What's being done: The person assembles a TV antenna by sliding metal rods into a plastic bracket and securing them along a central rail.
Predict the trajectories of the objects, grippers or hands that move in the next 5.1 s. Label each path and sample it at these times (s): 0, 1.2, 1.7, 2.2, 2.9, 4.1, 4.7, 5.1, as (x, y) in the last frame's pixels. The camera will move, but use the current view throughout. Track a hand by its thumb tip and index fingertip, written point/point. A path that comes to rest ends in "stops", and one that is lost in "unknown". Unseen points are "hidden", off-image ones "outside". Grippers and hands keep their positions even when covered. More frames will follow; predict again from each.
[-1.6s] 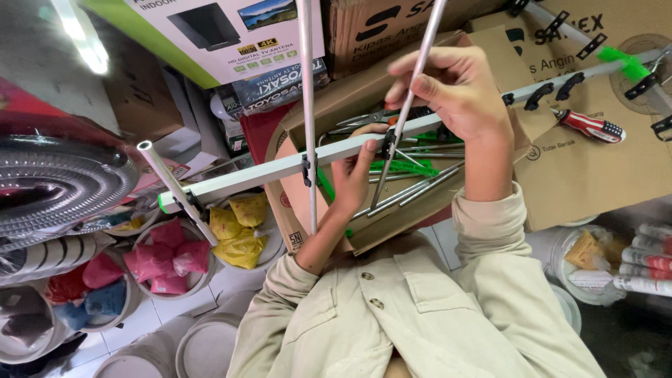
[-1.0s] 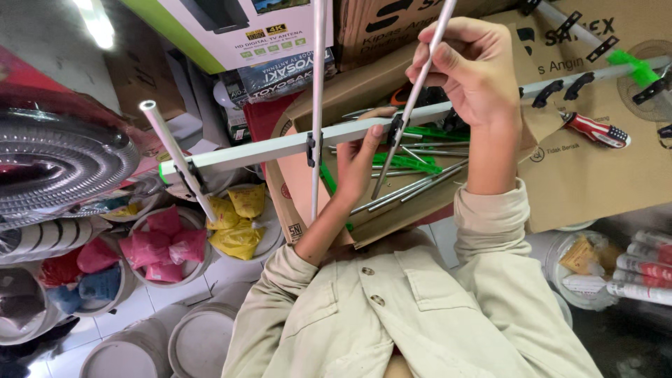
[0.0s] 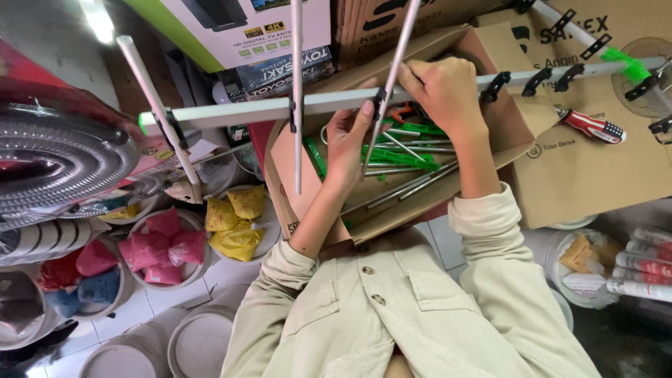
aluminium rod: hidden hidden hidden (433, 157) (477, 65) (460, 64) (483, 40) (478, 54)
left hand: (368, 105)/(371, 85) (379, 116)/(380, 82) (376, 106)/(384, 83) (375, 105)/(382, 84) (366, 104)/(374, 86) (361, 102)/(368, 84) (361, 100)/(370, 85) (358, 101)/(371, 99)
right hand: (395, 69)/(412, 80) (414, 66)/(424, 71) (412, 184)/(396, 178) (399, 180)/(399, 179) (469, 70)/(475, 56) (446, 85)/(459, 67) (465, 63)/(459, 56) (473, 55)/(463, 59)

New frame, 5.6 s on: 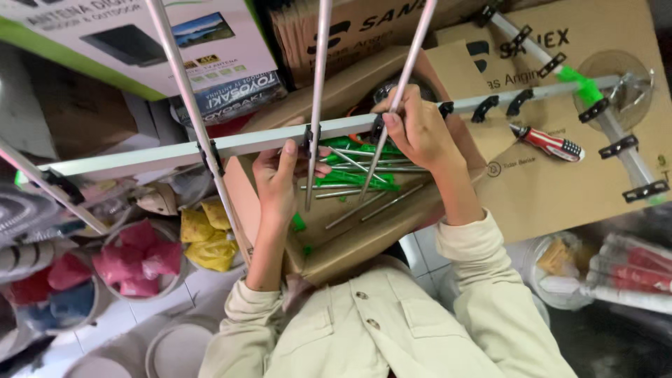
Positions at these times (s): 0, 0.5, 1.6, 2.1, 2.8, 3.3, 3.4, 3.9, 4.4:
antenna rail with black brackets and green caps: (334, 128) (341, 90) (357, 78) (353, 79) (355, 80) (355, 77) (355, 77) (349, 86) (346, 84)
aluminium rod: (396, 103) (411, 47) (432, 46) (440, 32) (452, 29) (440, 20) (441, 18) (423, 37) (420, 42)
left hand: (290, 144)/(299, 124) (365, 161)/(346, 129) (411, 118)/(389, 72) (401, 114)/(385, 78) (404, 112)/(387, 82) (405, 110)/(388, 78) (406, 110)/(390, 77) (371, 80)/(386, 78) (374, 79)/(385, 74)
right hand: (385, 108)/(391, 94) (395, 76)/(401, 62) (420, 57)/(424, 45) (412, 46)/(387, 62) (414, 42)/(390, 66) (415, 25)/(387, 64) (411, 23)/(387, 63) (446, 4)/outside (436, 11)/(428, 3)

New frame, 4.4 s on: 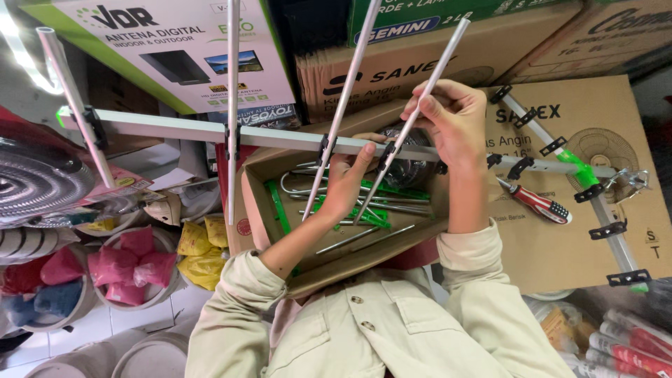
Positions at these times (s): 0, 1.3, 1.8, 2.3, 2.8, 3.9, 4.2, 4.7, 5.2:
antenna rail with black brackets and green caps: (346, 146) (348, 147) (344, 146) (347, 136) (347, 140) (365, 136) (370, 150) (367, 169) (360, 192)
aluminium rod: (233, 100) (233, 100) (233, 100) (233, 100) (233, 100) (233, 100) (233, 100) (233, 100) (257, 160)
aluminium rod: (411, 122) (388, 155) stops
left hand: (371, 145)/(382, 141) (376, 153)/(380, 144) (372, 152)/(375, 134) (339, 259)/(344, 240) (349, 239)/(348, 219) (304, 224)/(310, 241) (310, 211)/(296, 166) (225, 181)/(249, 154) (263, 178)/(280, 169)
right hand: (425, 99)/(420, 91) (450, 103)/(453, 86) (395, 163)/(396, 142) (395, 153)/(400, 139) (397, 155)/(402, 144) (409, 154)/(411, 146) (415, 165)/(414, 155) (417, 177)/(415, 169) (256, 161)/(267, 129)

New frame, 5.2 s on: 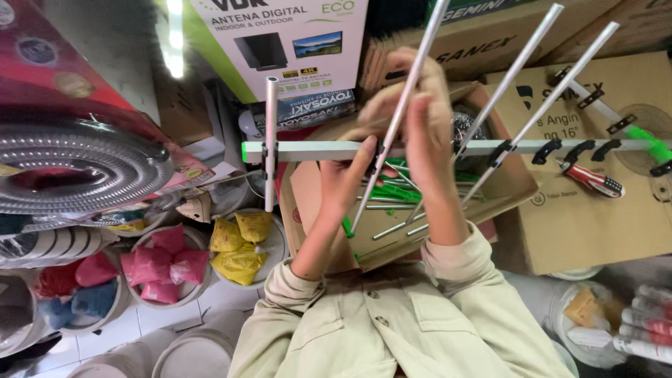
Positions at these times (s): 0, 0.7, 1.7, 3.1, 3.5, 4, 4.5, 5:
antenna rail with black brackets and green caps: (470, 148) (466, 139) (472, 158) (453, 148) (466, 141) (460, 135) (454, 134) (448, 149)
aluminium rod: (401, 110) (425, 96) (416, 116) (509, 133) (492, 114) (512, 106) (483, 106) (469, 121)
aluminium rod: (485, 113) (485, 113) (485, 113) (485, 113) (505, 102) (533, 113) (500, 96) (485, 125)
left hand: (369, 140)/(379, 134) (372, 135)/(382, 144) (360, 150)/(377, 154) (295, 120)/(318, 152) (409, 156)/(408, 124) (388, 103)/(397, 137) (410, 200)/(419, 168) (404, 140)/(403, 148)
right hand: (431, 102)/(412, 80) (426, 104)/(406, 126) (407, 127)/(396, 136) (496, 111)/(482, 102) (480, 97)/(457, 114) (493, 116)/(468, 136) (474, 95)/(456, 122) (460, 110)/(444, 134)

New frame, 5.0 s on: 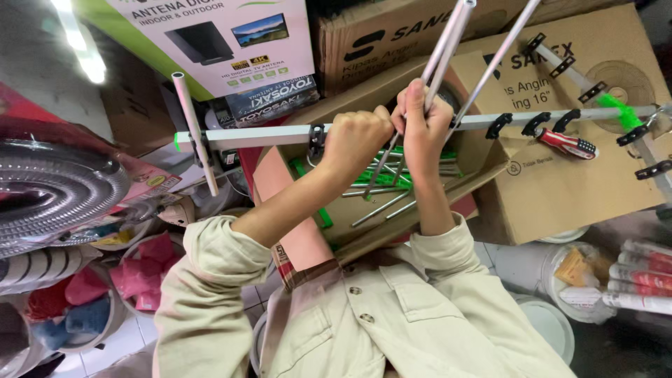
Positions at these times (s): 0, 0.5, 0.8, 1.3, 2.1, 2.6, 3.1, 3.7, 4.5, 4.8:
antenna rail with black brackets and green caps: (416, 126) (401, 126) (396, 114) (402, 111) (412, 117) (436, 119) (444, 117) (442, 118) (437, 119) (437, 121)
aluminium rod: (430, 94) (444, 164) (468, 115) (427, 110) (434, 135) (404, 103) (391, 83) (401, 89) (383, 107) (365, 115)
aluminium rod: (414, 100) (433, 122) (432, 113) (394, 118) (383, 118) (267, 91) (307, 91) (304, 96) (312, 105) (321, 104)
left hand: (370, 120)/(369, 128) (360, 120)/(357, 124) (352, 112)/(351, 116) (351, 118)/(363, 106) (301, 115)/(305, 93) (332, 124)/(341, 112) (362, 156)/(340, 109) (353, 151)/(335, 105) stops
right hand: (419, 84)/(406, 111) (418, 147)/(408, 158) (454, 109)/(434, 129) (405, 109)/(393, 117) (416, 131)/(405, 140) (360, 105)/(362, 107) (363, 84)/(359, 95) (361, 93)/(350, 79) (347, 117)/(345, 106) (342, 122)/(334, 110)

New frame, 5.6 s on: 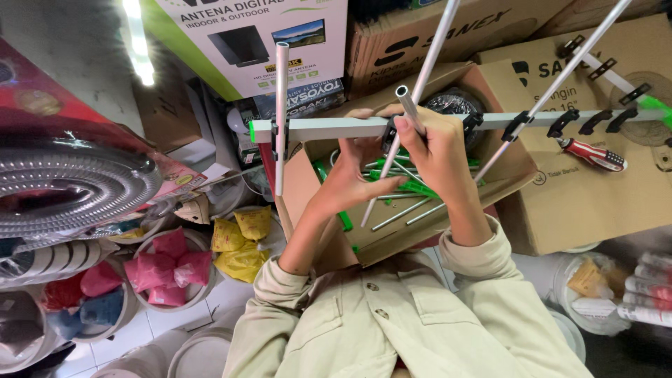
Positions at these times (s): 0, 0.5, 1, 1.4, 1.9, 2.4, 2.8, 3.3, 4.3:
antenna rail with black brackets and green caps: (485, 122) (486, 122) (482, 113) (482, 110) (481, 108) (484, 107) (474, 110) (484, 110) (484, 113)
aluminium rod: (418, 126) (423, 118) (403, 189) hidden hidden hidden hidden hidden hidden
aluminium rod: (412, 105) (427, 104) (415, 84) (413, 79) (411, 80) (410, 76) (414, 83) (418, 71) (421, 83)
aluminium rod: hidden hidden hidden hidden (406, 185) (480, 111) (457, 98) (452, 87) (406, 193)
left hand: (400, 180)/(367, 112) (390, 165)/(364, 115) (390, 145)/(358, 102) (393, 141)/(358, 99) (392, 141)/(358, 99) (398, 139)/(360, 97) (402, 140)/(362, 96) (402, 139)/(361, 96) (403, 139)/(367, 100)
right hand: (398, 115)/(391, 113) (403, 112)/(385, 113) (415, 196)/(414, 191) (383, 192)/(384, 191) (386, 190)/(375, 189) (475, 121)/(467, 93) (461, 89)/(460, 48) (456, 69)/(458, 28) (392, 207)/(384, 202)

